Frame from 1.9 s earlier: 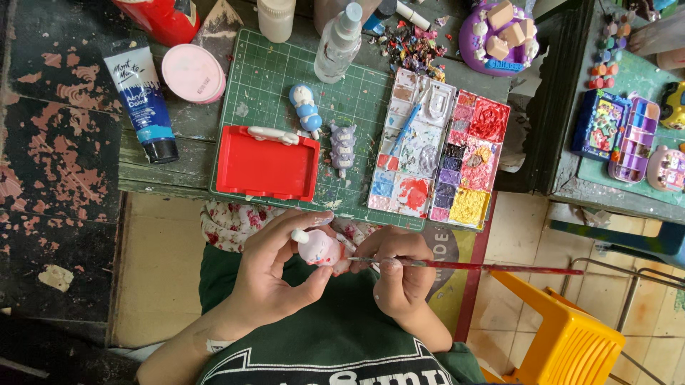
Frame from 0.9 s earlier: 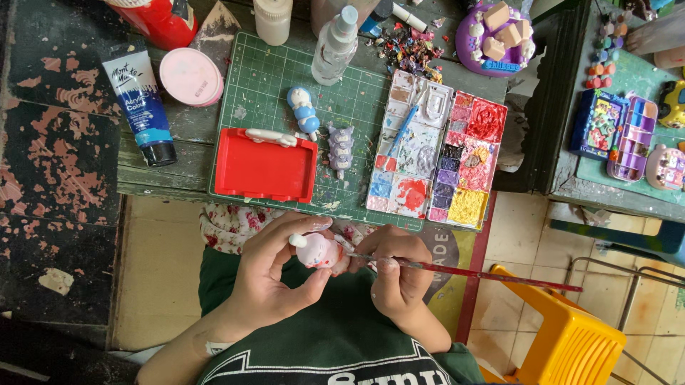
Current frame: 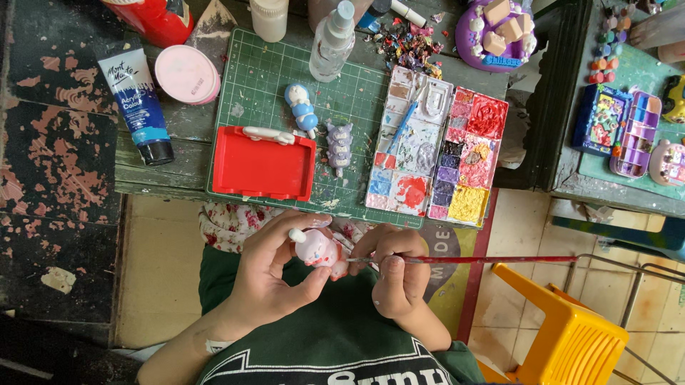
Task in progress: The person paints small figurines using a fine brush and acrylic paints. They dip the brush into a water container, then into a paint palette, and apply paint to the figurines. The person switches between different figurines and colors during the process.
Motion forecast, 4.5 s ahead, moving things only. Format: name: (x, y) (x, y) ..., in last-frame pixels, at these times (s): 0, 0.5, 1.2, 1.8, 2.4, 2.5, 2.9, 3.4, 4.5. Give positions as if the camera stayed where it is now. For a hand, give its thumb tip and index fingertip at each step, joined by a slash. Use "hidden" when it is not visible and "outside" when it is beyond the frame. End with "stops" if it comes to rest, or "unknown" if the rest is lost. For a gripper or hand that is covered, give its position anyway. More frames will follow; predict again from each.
pink bunny figurine: (318, 250) (319, 249) (300, 219) (297, 216) (302, 224) (305, 228) (317, 244) (319, 245) (321, 247)
red-handled paintbrush: (462, 260) (465, 270) (498, 176) (455, 173) (476, 188) (486, 196) (445, 256) (448, 251) (448, 246)
left hand: (327, 268)/(323, 218) (328, 268)/(325, 219) (303, 232)/(301, 189) (298, 228)/(300, 190) (303, 237)/(312, 197) (305, 241)/(315, 202) (316, 256)/(324, 216) (323, 261)/(329, 219) (327, 264)/(332, 220)
right hand: (393, 258)/(381, 254) (392, 261)/(380, 256) (438, 160)/(446, 162) (399, 160)/(410, 160) (418, 166)/(425, 166) (432, 181)/(429, 182) (393, 259)/(389, 249) (385, 256)/(387, 246) (390, 256)/(386, 243)

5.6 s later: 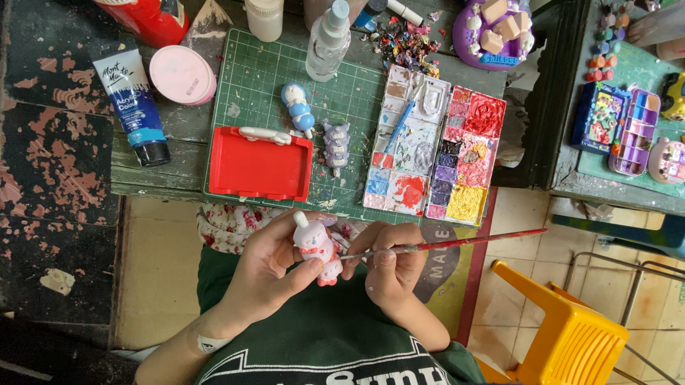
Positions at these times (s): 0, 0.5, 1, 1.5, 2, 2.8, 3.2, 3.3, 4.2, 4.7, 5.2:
pink bunny figurine: (317, 248) (316, 248) (317, 248) (315, 248) (314, 247) (319, 242) (317, 238) (323, 236) (320, 223) (321, 227) (319, 231)
red-handled paintbrush: (443, 245) (443, 246) (443, 248) (443, 248) (443, 248) (453, 245) (443, 249) (442, 248) (433, 248) (439, 264) (434, 273)
left hand: (320, 264)/(325, 222) (318, 264)/(326, 222) (318, 263)/(325, 222) (317, 263)/(323, 223) (317, 262)/(323, 223) (317, 259)/(321, 217) (321, 256)/(309, 208) (325, 257)/(308, 212) (323, 242)/(310, 202) (336, 247)/(312, 213) (339, 251)/(310, 221)
right hand: (386, 252)/(382, 245) (385, 251)/(380, 246) (385, 255)/(380, 247) (382, 254)/(378, 247) (381, 252)/(377, 247) (419, 244)/(408, 235) (407, 235)/(409, 230) (404, 240)/(406, 234) (385, 245)/(384, 242) (373, 248)/(379, 245) (359, 246)/(372, 245)

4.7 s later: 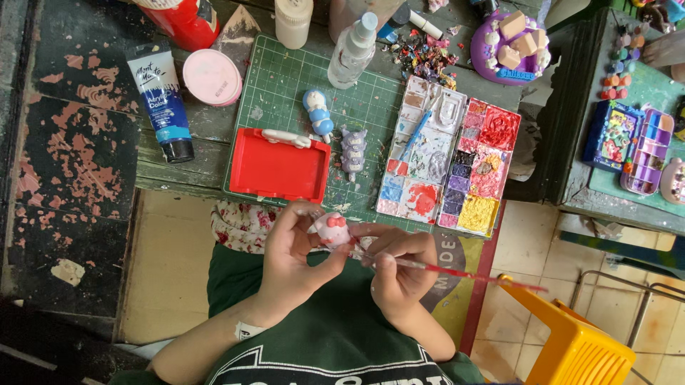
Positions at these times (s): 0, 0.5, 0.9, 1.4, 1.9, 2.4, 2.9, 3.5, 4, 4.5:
pink bunny figurine: (333, 230) (332, 233) (332, 233) (324, 220) (261, 192) (242, 188) (245, 185) (250, 190) (246, 193) (232, 190)
red-handled paintbrush: (449, 272) (445, 281) (445, 281) (496, 247) (579, 72) outside outside stops
left hand: (347, 250)/(325, 216) (350, 254)/(324, 223) (351, 254)/(325, 223) (337, 239)/(316, 207) (267, 200)/(256, 172) (245, 195)/(233, 166) (248, 194)/(238, 167) (253, 199)/(243, 172) (250, 202)/(238, 174) (239, 202)/(227, 171)
right hand: (385, 252)/(390, 250) (371, 250)/(384, 250) (369, 250)/(384, 248) (444, 217)/(444, 222) (515, 26)/(506, 23) outside outside outside outside outside

